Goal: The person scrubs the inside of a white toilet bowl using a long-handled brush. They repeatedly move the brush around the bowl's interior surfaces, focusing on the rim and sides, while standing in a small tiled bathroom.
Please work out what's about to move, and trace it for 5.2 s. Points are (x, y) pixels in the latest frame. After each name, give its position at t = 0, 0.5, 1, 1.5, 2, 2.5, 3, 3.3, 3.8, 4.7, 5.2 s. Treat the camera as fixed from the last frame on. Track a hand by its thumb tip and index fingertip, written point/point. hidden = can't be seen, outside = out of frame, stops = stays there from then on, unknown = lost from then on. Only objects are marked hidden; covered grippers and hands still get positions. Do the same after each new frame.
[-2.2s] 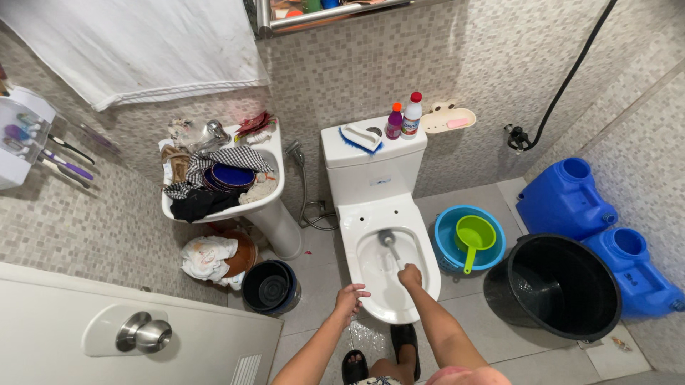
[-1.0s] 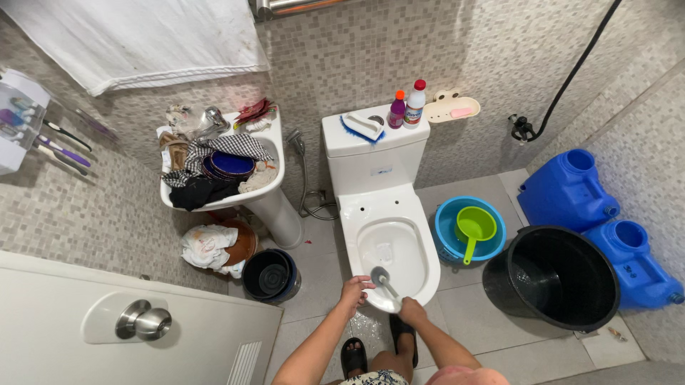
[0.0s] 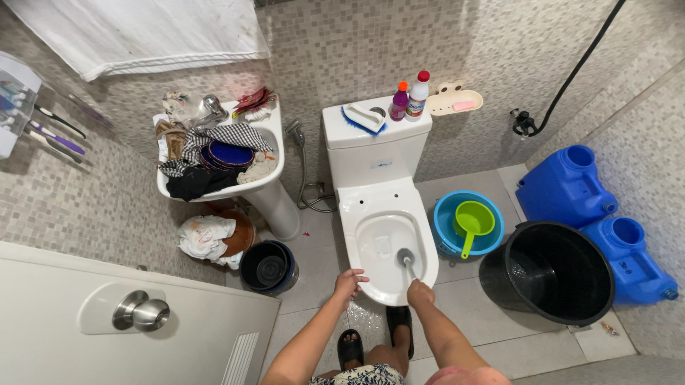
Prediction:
long-handled grey toilet brush: (410, 268) (394, 280) (384, 276) (412, 266) (403, 280) (398, 278) (409, 272) (380, 268) (404, 272) (410, 241) (400, 273)
left hand: (360, 278)/(365, 268) (360, 278)/(366, 268) (362, 278)/(368, 268) (362, 278)/(368, 269) (377, 271)/(382, 262) (385, 259)/(389, 250) (378, 258)/(384, 250) (366, 265)/(372, 258) (357, 286)/(365, 281) (353, 285)/(359, 278) (347, 287)/(353, 279)
right hand: (413, 287)/(414, 284) (404, 291)/(405, 288) (389, 293)/(388, 290) (420, 282)/(421, 279) (416, 290)/(413, 282) (408, 295)/(404, 284) (418, 290)/(416, 283) (381, 285)/(387, 278) (404, 290)/(405, 287) (416, 249)/(419, 254) (411, 280)/(413, 282)

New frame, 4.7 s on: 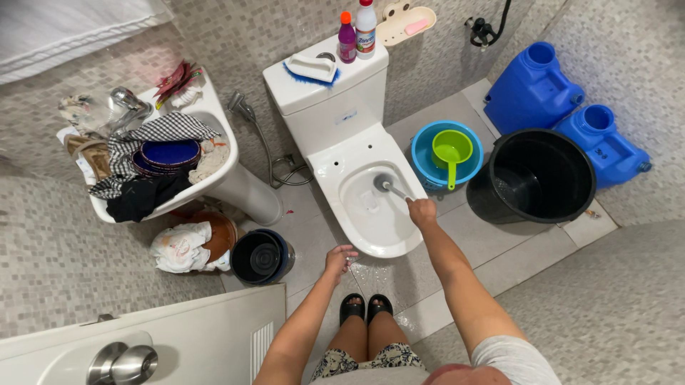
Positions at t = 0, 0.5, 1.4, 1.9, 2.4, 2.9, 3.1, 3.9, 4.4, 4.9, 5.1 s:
long-handled grey toilet brush: (395, 190) (393, 225) (394, 220) (354, 219) (364, 204) (363, 205) (369, 200) (358, 212) (363, 215) stops
left hand: (351, 250)/(354, 242) (345, 254)/(349, 244) (337, 255)/(341, 247) (339, 256)/(343, 246) (329, 257)/(333, 248) (323, 257)/(327, 248) (323, 255)/(326, 247) (326, 246)/(329, 238) (319, 255)/(323, 247) stops
right hand: (403, 197)/(407, 200) (406, 228)/(408, 229) (403, 234)/(402, 234) (358, 244)/(363, 226) (363, 220)/(367, 211) (364, 226)/(366, 213) (373, 220)/(380, 208) (369, 234)/(368, 219) (366, 230)/(367, 226) (372, 232)/(371, 225) (374, 238)/(373, 227)

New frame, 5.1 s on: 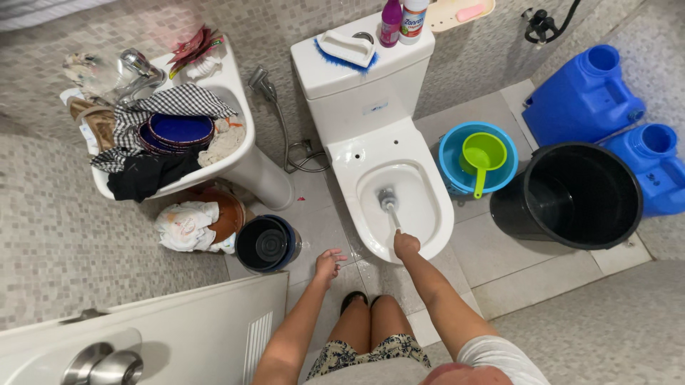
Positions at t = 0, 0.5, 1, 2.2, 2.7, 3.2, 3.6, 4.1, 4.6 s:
long-handled grey toilet brush: (393, 214) (402, 232) (395, 214) (394, 207) (413, 201) (425, 241) (387, 246) (421, 237) (377, 216)
left hand: (340, 254)/(343, 246) (356, 257)/(361, 247) (343, 255)/(348, 244) (347, 255)/(350, 246) (343, 256)/(346, 246) (341, 258)/(347, 248) (347, 254)/(352, 243) (342, 251)/(348, 241) (326, 246)/(332, 235)
right hand: (400, 237)/(399, 225) (415, 262)/(409, 243) (403, 233)/(401, 222) (397, 207)/(404, 214) (414, 210)/(418, 213) (428, 253)/(430, 250) (390, 256)/(390, 249) (420, 261)/(421, 255) (374, 236)/(381, 215)

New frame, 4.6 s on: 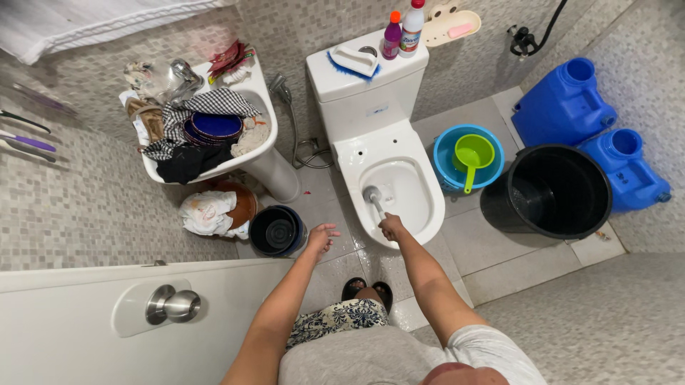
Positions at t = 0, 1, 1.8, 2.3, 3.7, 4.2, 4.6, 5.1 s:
long-handled grey toilet brush: (378, 206) (412, 217) (398, 234) (412, 237) (405, 235) (418, 229) (387, 215) (389, 194)
left hand: (332, 231)/(337, 222) (343, 229)/(348, 221) (353, 241)/(359, 233) (360, 254)/(367, 247) (362, 255)/(368, 248) (364, 252)/(370, 245) (365, 250)/(370, 243) (357, 249)/(362, 242)
right hand: (375, 224)/(381, 206) (420, 227)/(421, 225) (409, 251)/(403, 237) (415, 257)/(414, 249) (414, 252)/(408, 235) (421, 245)/(419, 234) (389, 239)/(392, 217) (389, 218)/(392, 199)

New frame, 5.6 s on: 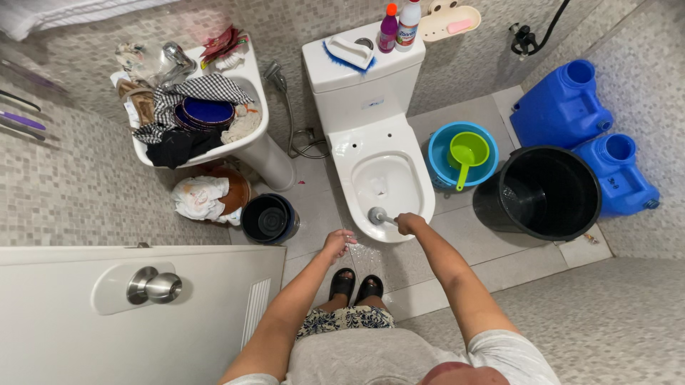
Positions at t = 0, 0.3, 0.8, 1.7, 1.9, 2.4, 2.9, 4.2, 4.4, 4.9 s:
long-handled grey toilet brush: (386, 219) (372, 203) (382, 203) (369, 199) (368, 194) (389, 228) (412, 220) (411, 216) (388, 223) (410, 223)
right hand: (399, 228)/(385, 218) (386, 228)/(379, 209) (385, 221)/(384, 205) (376, 234)/(378, 212) (372, 229)/(376, 206) (402, 245)/(394, 234) (414, 245)/(417, 237) (416, 235)/(414, 230) (388, 237)/(389, 234) (419, 233)/(417, 227)

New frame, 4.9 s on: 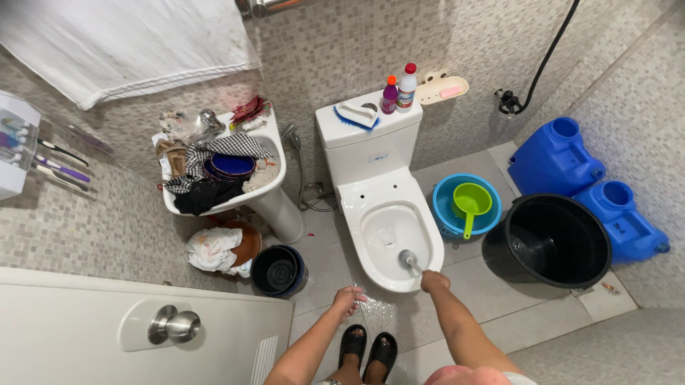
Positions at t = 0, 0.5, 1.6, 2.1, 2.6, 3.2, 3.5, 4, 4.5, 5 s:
long-handled grey toilet brush: (415, 266) (398, 276) (409, 195) (374, 218) (397, 211) (383, 217) (378, 226) (398, 213) (379, 229) (396, 218)
left hand: (359, 294)/(365, 287) (376, 295)/(381, 287) (358, 254)/(365, 248) (356, 241)/(362, 236) (349, 244)/(356, 240) (356, 250)/(362, 244) stops
right hand: (425, 276)/(422, 270) (400, 294)/(400, 275) (410, 219)/(414, 204) (377, 241)/(383, 230) (393, 222)/(403, 213) (382, 233)/(387, 234) (383, 247)/(390, 235) (396, 226)/(407, 222) (390, 254)/(391, 238) (397, 237)/(407, 227)

